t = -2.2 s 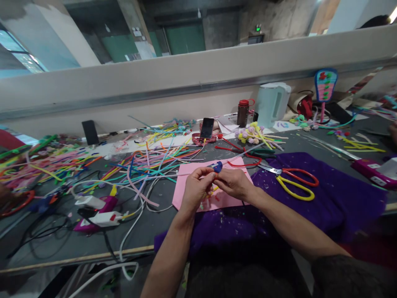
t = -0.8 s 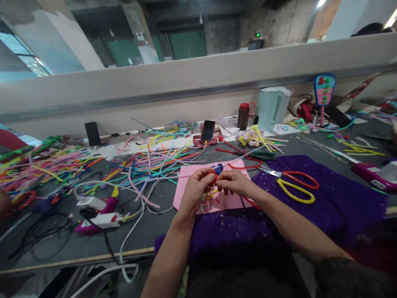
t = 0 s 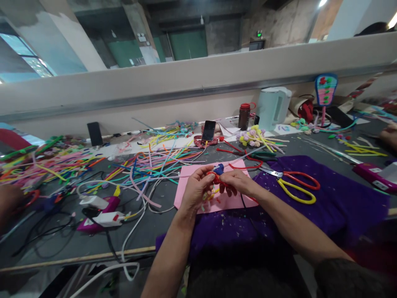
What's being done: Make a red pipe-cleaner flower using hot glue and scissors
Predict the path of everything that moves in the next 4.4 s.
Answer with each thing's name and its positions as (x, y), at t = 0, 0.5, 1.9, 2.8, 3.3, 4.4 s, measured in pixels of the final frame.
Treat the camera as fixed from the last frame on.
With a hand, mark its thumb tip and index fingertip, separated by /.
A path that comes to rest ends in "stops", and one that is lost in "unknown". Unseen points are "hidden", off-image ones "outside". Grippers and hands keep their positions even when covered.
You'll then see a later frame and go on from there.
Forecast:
red pipe-cleaner flower: (216, 176) (214, 176) (206, 167) (202, 167) (203, 167) (206, 168)
left hand: (214, 175)/(213, 168) (213, 174)/(212, 169) (213, 173)/(214, 171) (213, 174)/(215, 171) (210, 173)/(211, 172) (212, 174)/(211, 179)
right hand: (221, 178)/(221, 190) (218, 181)/(216, 182) (217, 177)/(218, 185) (217, 178)/(219, 186) (215, 179)/(218, 187) (214, 184)/(217, 191)

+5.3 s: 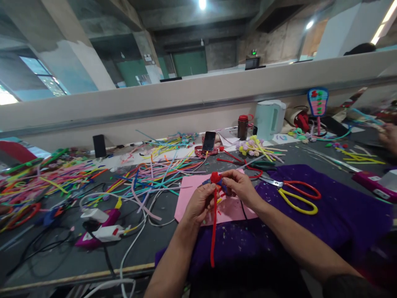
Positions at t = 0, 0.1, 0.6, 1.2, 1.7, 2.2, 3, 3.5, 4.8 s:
red pipe-cleaner flower: (215, 178) (217, 178) (218, 181) (217, 179) (214, 179) (215, 180) (220, 185) stops
left hand: (215, 186)/(219, 192) (217, 186)/(219, 193) (220, 189)/(221, 193) (218, 188)/(221, 192) (217, 190)/(215, 191) (219, 191)/(217, 192) (223, 193)/(219, 198) stops
right hand: (224, 179)/(222, 179) (224, 179)/(223, 178) (224, 179)/(226, 182) (232, 172)/(229, 174) (226, 179)/(230, 189) (225, 181)/(223, 184) (224, 182)/(217, 175) (223, 185)/(217, 180) (225, 180)/(219, 177)

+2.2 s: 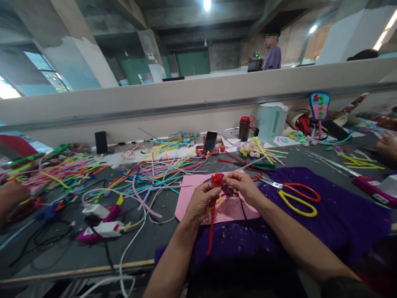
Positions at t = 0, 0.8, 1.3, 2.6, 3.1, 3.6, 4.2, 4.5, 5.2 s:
red pipe-cleaner flower: (217, 180) (222, 185) (223, 185) (224, 185) (226, 188) (224, 188) (223, 185) (225, 187) (221, 188)
left hand: (221, 190)/(218, 191) (224, 193)/(220, 197) (224, 190)/(223, 196) (224, 191)/(223, 196) stops
right hand: (226, 180)/(225, 183) (226, 182)/(219, 174) (225, 184)/(219, 179) (226, 180)/(221, 177) (227, 180)/(224, 184) (223, 183)/(223, 186) (226, 183)/(221, 180) (228, 180)/(223, 182) (225, 183)/(223, 188)

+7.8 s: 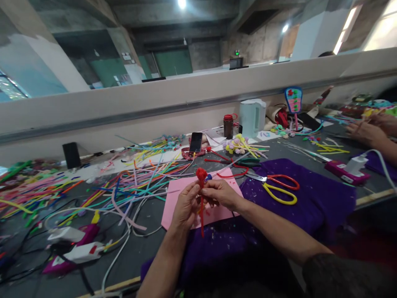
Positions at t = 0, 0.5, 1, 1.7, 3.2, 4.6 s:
red pipe-cleaner flower: (201, 175) (191, 180) (192, 181) (208, 185) (208, 190) (200, 181)
left hand: (201, 187)/(204, 182) (198, 186)/(198, 185) (197, 188)/(199, 191) (208, 191)/(212, 198) (208, 192)/(212, 201) (203, 189)/(204, 191)
right hand: (202, 192)/(205, 197) (201, 200)/(206, 204) (207, 188)/(206, 191) (209, 183)/(207, 186) (211, 187)/(205, 183) (215, 182)/(214, 182)

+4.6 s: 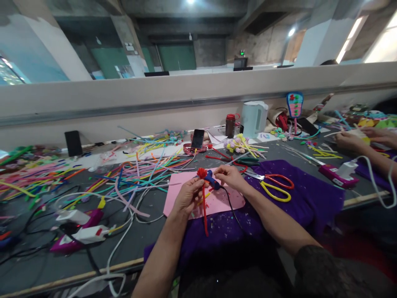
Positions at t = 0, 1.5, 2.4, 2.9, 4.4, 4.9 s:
red pipe-cleaner flower: (202, 174) (202, 172) (202, 173) (203, 172) (215, 168) (216, 171)
red and yellow scissors: (268, 182) (275, 179) (280, 170) (230, 161) (230, 167) (229, 168)
left hand: (205, 181)/(206, 184) (205, 181)/(205, 183) (205, 182)/(205, 183) (206, 182)/(204, 183) (217, 174)/(212, 168) (218, 177)/(218, 177)
right hand: (217, 176)/(215, 177) (287, 181)/(273, 169) (280, 181)/(276, 162) (226, 170)/(224, 157) (220, 180)/(220, 170) (220, 183)/(220, 175)

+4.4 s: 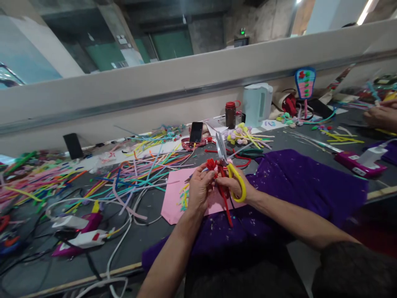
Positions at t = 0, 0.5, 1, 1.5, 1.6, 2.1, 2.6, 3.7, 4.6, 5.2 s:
red pipe-cleaner flower: (212, 166) (212, 168) (202, 167) (199, 168) stops
red and yellow scissors: (227, 164) (225, 166) (229, 170) (220, 178) (220, 179) (220, 178) (221, 177) (219, 176) hidden hidden
left hand: (213, 173)/(208, 165) (214, 176)/(215, 175) (206, 174)/(208, 174) (204, 173)/(206, 173) stops
right hand: (217, 179)/(217, 167) (217, 182)/(217, 172) (220, 181)/(221, 159) (222, 183)/(217, 165) stops

